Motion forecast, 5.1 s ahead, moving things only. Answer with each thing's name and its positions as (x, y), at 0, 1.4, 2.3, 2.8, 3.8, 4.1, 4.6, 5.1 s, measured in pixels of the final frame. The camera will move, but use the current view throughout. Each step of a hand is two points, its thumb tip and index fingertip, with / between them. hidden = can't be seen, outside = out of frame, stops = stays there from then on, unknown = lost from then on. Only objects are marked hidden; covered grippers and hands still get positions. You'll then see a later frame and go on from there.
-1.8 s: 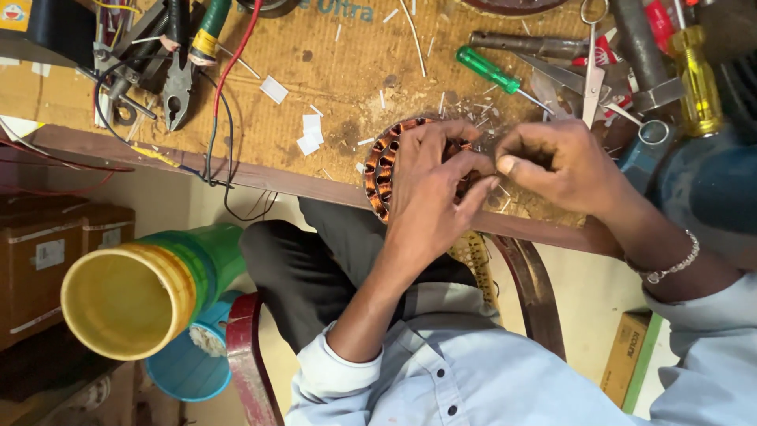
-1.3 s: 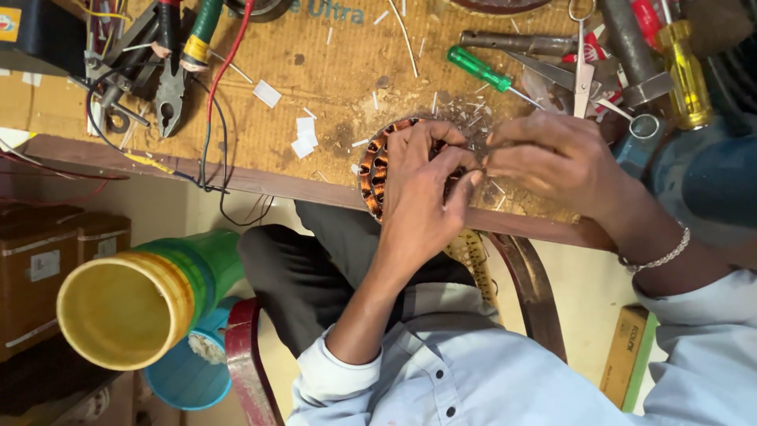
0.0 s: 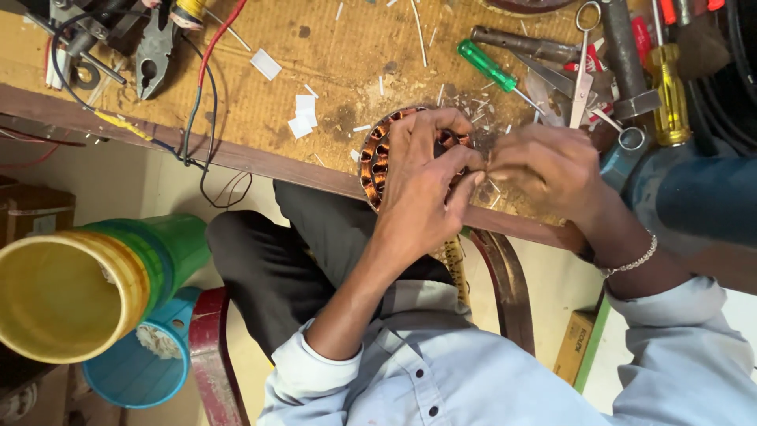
right hand: (489, 171)/(498, 158) (496, 176)/(499, 167) (503, 170)/(494, 160) (496, 155)/(487, 157) (505, 164)/(494, 157) (492, 179)/(497, 164) (498, 159)/(492, 146) (487, 186)/(497, 160)

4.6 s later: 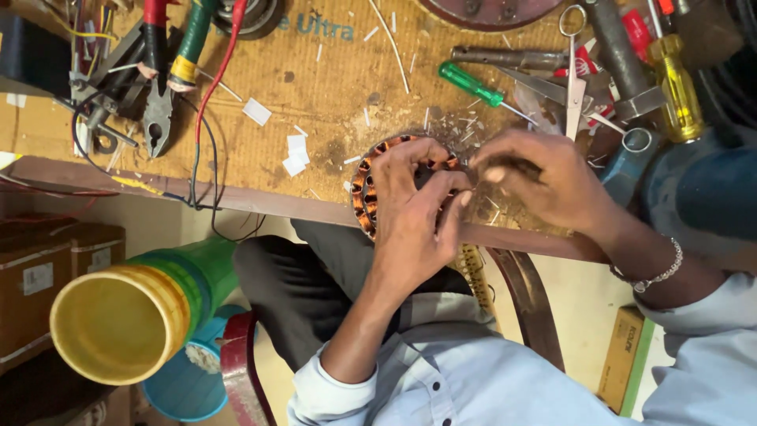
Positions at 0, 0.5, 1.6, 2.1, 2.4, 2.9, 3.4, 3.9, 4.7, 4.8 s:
right hand: (488, 173)/(481, 159) (477, 201)/(482, 176) (488, 183)/(486, 182) (482, 186)/(482, 179) (481, 192)/(480, 181) (486, 183)/(485, 195) (479, 196)/(485, 176) (502, 158)/(488, 191) (482, 192)/(483, 181) (482, 187)/(484, 179)

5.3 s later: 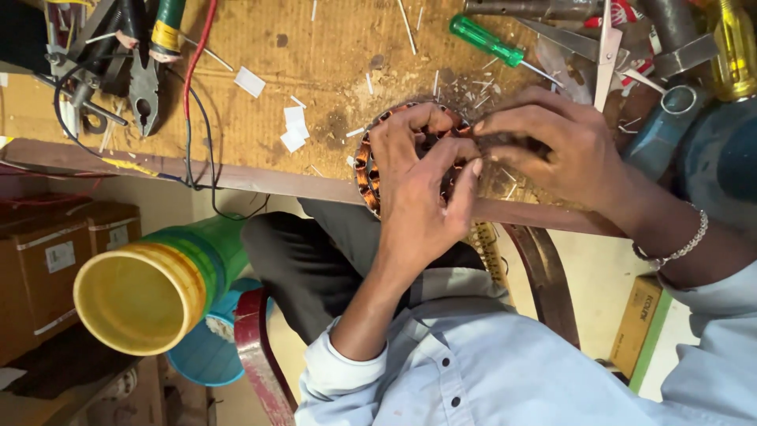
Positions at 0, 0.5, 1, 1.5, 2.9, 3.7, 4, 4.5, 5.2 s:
right hand: (489, 152)/(490, 126) (496, 148)/(496, 143) (502, 150)/(504, 141) (497, 160)/(490, 156) (491, 158)/(491, 149) (502, 156)/(494, 145) (486, 161)/(488, 152) (494, 154)/(495, 148) (625, 82)/(624, 64)

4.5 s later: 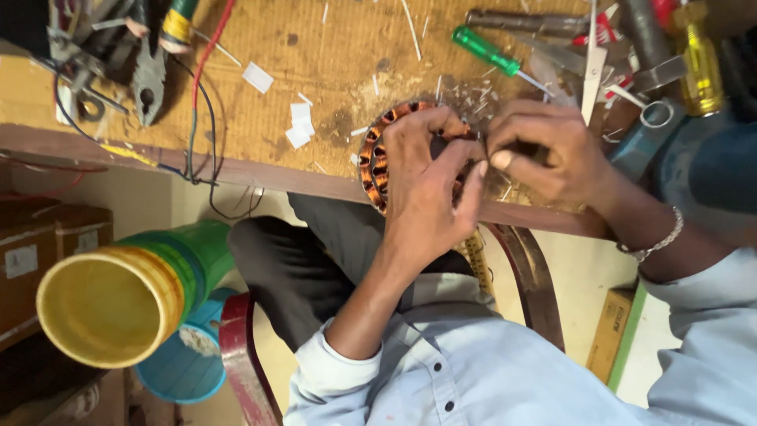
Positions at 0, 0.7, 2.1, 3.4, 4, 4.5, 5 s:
round stator with copper windings: (418, 160) (417, 162) (416, 172) (415, 165) (386, 201) (398, 196) (405, 205)
steel scissors: (594, 71) (594, 71) (520, 202) (534, 183) (588, 69) (538, 116) (538, 116)
left hand: (479, 171)/(474, 154) (481, 172)/(472, 159) (479, 181)/(470, 171) (481, 177)/(471, 167) (371, 212)/(364, 207) (243, 266)/(234, 261) (253, 302)/(245, 297)
right hand: (498, 158)/(500, 152) (621, 94)/(620, 77) (530, 247)/(532, 191) (542, 221)/(542, 177) (596, 142)/(618, 79) (387, 239)/(364, 128) (473, 245)/(383, 217)

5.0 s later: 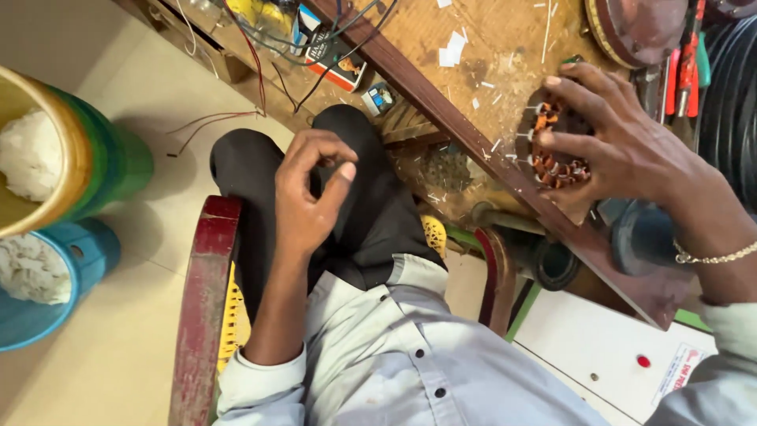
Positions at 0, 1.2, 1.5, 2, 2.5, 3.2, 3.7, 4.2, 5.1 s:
round stator with copper windings: (570, 140) (547, 123) stops
small white insulation paper piece: (447, 57) (438, 92) (420, 142) (420, 226) (404, 226) (395, 204) (399, 200) (427, 225) (411, 234)
left hand: (347, 169)/(345, 159) (420, 112)/(440, 81) (416, 141)/(426, 133) (420, 226)/(422, 222) (405, 229)/(404, 224) (390, 209)/(390, 200) (398, 208)/(395, 202) (404, 240)/(401, 225) (405, 220)/(405, 212)
right hand: (552, 211)/(534, 145) (625, 179)/(673, 162) (492, 255)/(495, 236) (430, 232)/(439, 217) (411, 231)/(418, 227) (401, 205)/(399, 199) (409, 193)/(411, 195) (440, 215)/(426, 222) (427, 221)/(414, 232)

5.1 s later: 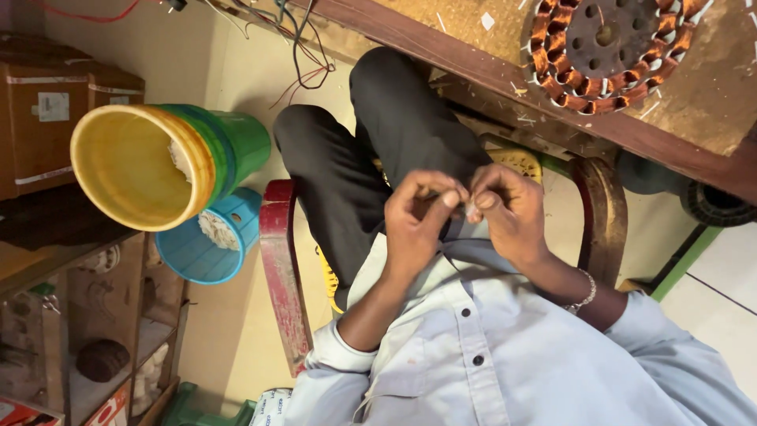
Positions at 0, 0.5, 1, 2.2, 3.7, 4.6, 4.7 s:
round stator with copper windings: (608, 35) (608, 35) (608, 35) (608, 35) (608, 35) (608, 35) (646, 23)
small white insulation paper piece: (470, 207) (455, 185) (447, 195) (450, 175) (622, 129) (669, 96) (640, 94)
left hand: (457, 194)/(454, 185) (443, 191)/(443, 184) (442, 199)/(436, 181) (447, 185)/(441, 177) (546, 142)/(544, 88) (552, 40)/outside (522, 49)/outside
right hand: (479, 196)/(474, 202) (471, 168)/(463, 182) (459, 199)/(464, 189) (456, 178)/(449, 169) (647, 126)/(648, 126) (693, 97)/(704, 99) (659, 95)/(665, 96)

